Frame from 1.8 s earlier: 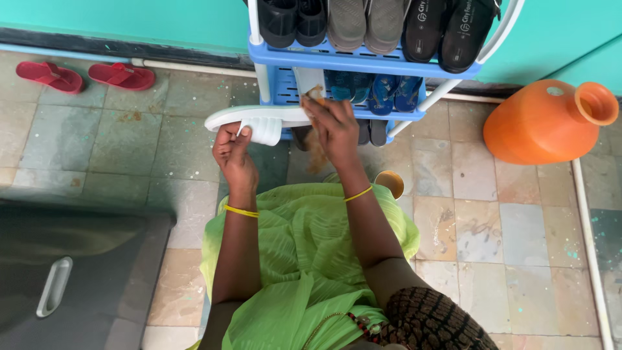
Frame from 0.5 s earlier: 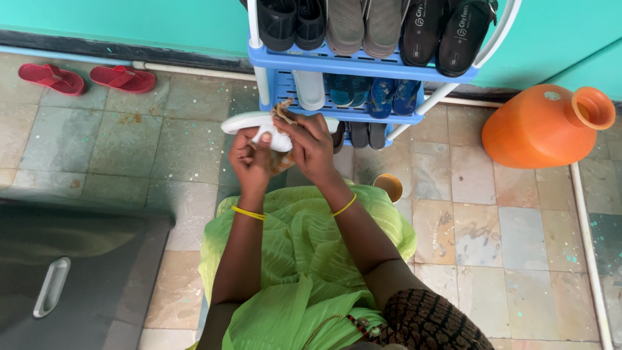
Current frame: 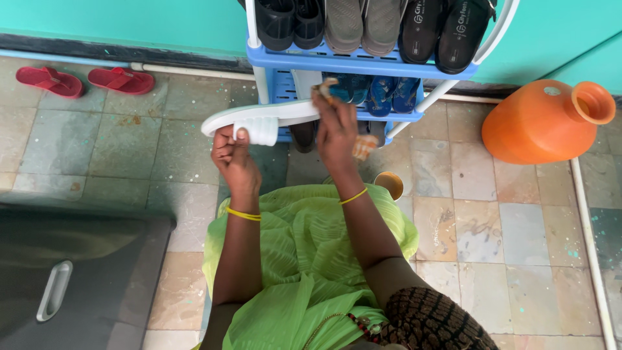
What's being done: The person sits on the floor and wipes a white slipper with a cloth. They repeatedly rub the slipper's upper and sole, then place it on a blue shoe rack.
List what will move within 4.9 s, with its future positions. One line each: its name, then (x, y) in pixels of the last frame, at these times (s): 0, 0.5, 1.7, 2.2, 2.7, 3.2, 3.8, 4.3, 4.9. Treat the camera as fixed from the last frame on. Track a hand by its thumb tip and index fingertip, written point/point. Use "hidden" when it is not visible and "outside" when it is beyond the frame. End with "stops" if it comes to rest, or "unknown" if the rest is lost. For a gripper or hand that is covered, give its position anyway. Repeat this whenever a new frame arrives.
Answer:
white slide slipper: (264, 120) (263, 120) (266, 118) (250, 122) (250, 128) (265, 122) (288, 122) (299, 125) (295, 124)
orange checkered cloth: (356, 136) (305, 133) (283, 106) (311, 96) (272, 141) (315, 130) (336, 141) (338, 143) (332, 124)
left hand: (243, 132)/(240, 134) (236, 129)/(235, 130) (249, 127)/(241, 130) (222, 126)/(216, 128) (230, 125)/(221, 132) (219, 121)/(221, 123) (288, 153)/(255, 123) (290, 164)/(245, 117) (292, 152)/(259, 121)
right hand: (324, 111)/(316, 94) (314, 111)/(304, 91) (288, 129)/(275, 113) (317, 122)/(303, 101) (274, 135)/(260, 119) (314, 110)/(315, 90) (344, 100)/(353, 81) (351, 97)/(354, 83) (348, 88)/(348, 77)

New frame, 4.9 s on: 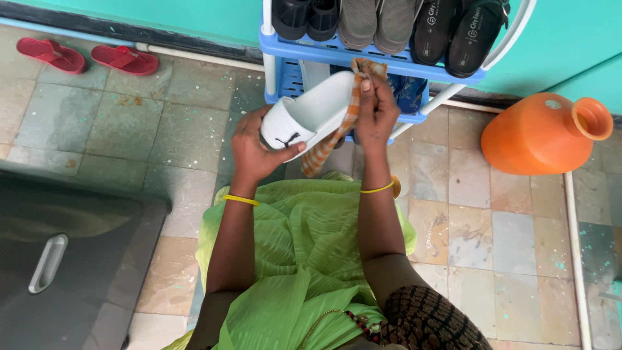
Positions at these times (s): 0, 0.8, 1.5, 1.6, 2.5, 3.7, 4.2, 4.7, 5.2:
white slide slipper: (308, 115) (309, 115) (311, 112) (309, 109) (294, 92) (301, 108) (267, 96) (281, 104) (266, 102)
orange checkered cloth: (345, 119) (348, 125) (347, 127) (346, 122) (305, 116) (321, 114) (294, 128) (303, 114) (294, 118)
left hand: (303, 143)/(273, 109) (295, 142)/(274, 112) (299, 143)/(273, 110) (300, 139)/(271, 107) (289, 125)/(257, 105) (298, 127)/(289, 120) (265, 116)/(259, 115) (279, 120)/(274, 116) (267, 118)/(263, 117)
right hand: (365, 84)/(365, 73) (364, 91)/(367, 78) (370, 94)/(373, 90) (367, 93)/(369, 92) (305, 135)/(301, 125) (321, 105)/(316, 94) (304, 142)/(294, 128) (303, 134)/(299, 120) (298, 142)/(286, 129)

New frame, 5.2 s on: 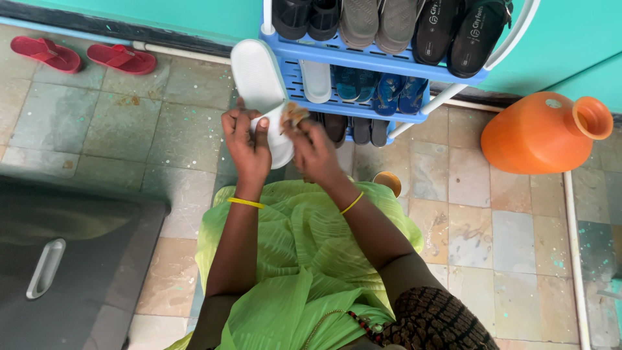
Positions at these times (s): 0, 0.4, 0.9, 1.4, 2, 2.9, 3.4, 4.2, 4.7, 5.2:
white slide slipper: (264, 101) (281, 105) (298, 120) (323, 131) (330, 106) (300, 107) (299, 115) (292, 120) (285, 118) (282, 110)
orange checkered cloth: (293, 117) (305, 108) (319, 101) (348, 127) (343, 128) (313, 98) (334, 125) (317, 92) (294, 114) (290, 113)
left hand: (266, 118)/(261, 116) (277, 125)/(275, 121) (293, 129)/(290, 127) (313, 156)/(310, 151) (318, 149)/(307, 120) (307, 136)/(286, 101) (300, 142)/(286, 104) (296, 142)/(284, 105) (289, 144)/(278, 107) (286, 136)/(273, 102)
right hand: (297, 141)/(285, 128) (311, 118)/(310, 108) (320, 110)/(328, 95) (351, 96)/(351, 82) (365, 92)/(365, 88) (313, 122)/(310, 112) (356, 97)/(361, 92) (327, 106)/(320, 95) (310, 133)/(300, 120) (306, 141)/(295, 127)

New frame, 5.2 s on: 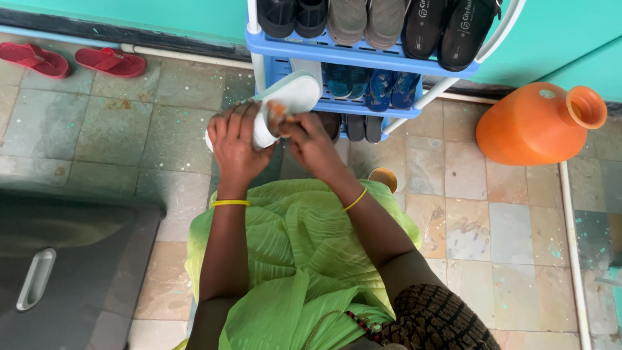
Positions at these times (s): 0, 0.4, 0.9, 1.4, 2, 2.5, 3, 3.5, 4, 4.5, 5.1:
white slide slipper: (268, 111) (274, 117) (270, 112) (298, 101) (320, 100) (310, 95) (311, 94) (304, 88) (318, 101) (320, 103) (324, 101)
orange checkered cloth: (277, 114) (307, 130) (289, 129) (354, 165) (366, 185) (364, 186) (363, 188) (364, 182) (373, 191) (373, 189) (370, 186)
left hand: (274, 137)/(258, 103) (280, 146)/(261, 107) (276, 139)/(254, 103) (302, 137)/(264, 97) (323, 135)/(288, 95) (316, 124)/(279, 91) (318, 121)/(280, 90) (312, 118)/(276, 89) (327, 124)/(291, 95) (329, 127)/(292, 98) (332, 126)/(296, 98)
right hand: (294, 141)/(282, 128) (324, 111)/(316, 92) (301, 139)/(298, 130) (387, 153)/(385, 152) (373, 174)/(379, 171) (369, 176)/(370, 175) (365, 177)/(367, 177) (374, 164)/(372, 162) (376, 183)/(388, 181) (385, 169)/(394, 180) (390, 164)/(391, 171)

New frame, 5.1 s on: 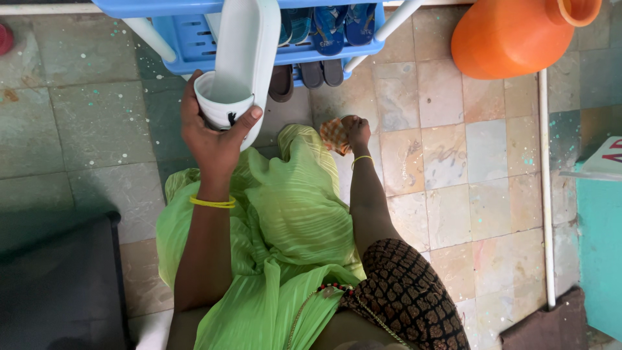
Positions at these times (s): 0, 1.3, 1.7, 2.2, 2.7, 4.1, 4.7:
white slide slipper: (240, 73) (240, 75) (232, 85) (207, 96) (193, 107) (211, 116) (211, 119)
orange checkered cloth: (335, 135) (342, 139) (347, 121) (312, 132) (223, 94) (263, 135) (272, 140)
left hand: (258, 109)/(200, 74) (261, 119)/(191, 82) (253, 129)/(176, 93) (231, 129)/(163, 100) (220, 142)/(173, 109) (226, 146)/(197, 129) (234, 154)/(174, 129)
right hand: (354, 108)/(356, 113) (348, 136)/(364, 119) (365, 139)/(356, 123) (329, 117)/(333, 99) (213, 143)/(213, 92) (268, 109)/(276, 86) (294, 89)/(292, 76)

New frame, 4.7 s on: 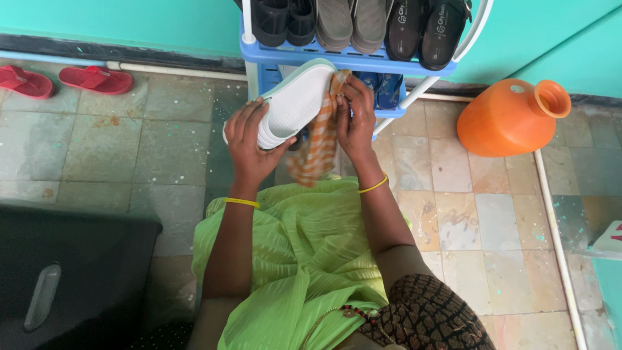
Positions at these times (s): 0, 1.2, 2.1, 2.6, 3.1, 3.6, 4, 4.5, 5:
white slide slipper: (288, 105) (277, 95) (266, 97) (275, 104) (264, 127) (266, 129) (264, 114) (253, 112) (246, 110)
orange checkered cloth: (321, 134) (280, 146) (276, 153) (304, 136) (332, 134) (277, 104) (278, 128) (282, 147) (268, 128)
left hand: (294, 137)/(264, 106) (280, 125)/(249, 100) (273, 119)/(240, 101) (268, 123)/(261, 118) (271, 122)/(270, 120) (260, 119)/(274, 116) (236, 126)/(259, 108) (231, 126)/(249, 101) (222, 136)/(243, 105)
right hand: (342, 99)/(343, 88) (291, 139)/(284, 119) (276, 144)/(280, 116) (296, 158)/(296, 102) (325, 132)/(323, 104) (273, 156)/(273, 108) (279, 148)/(270, 138) (301, 130)/(308, 121) (268, 152)/(258, 138)

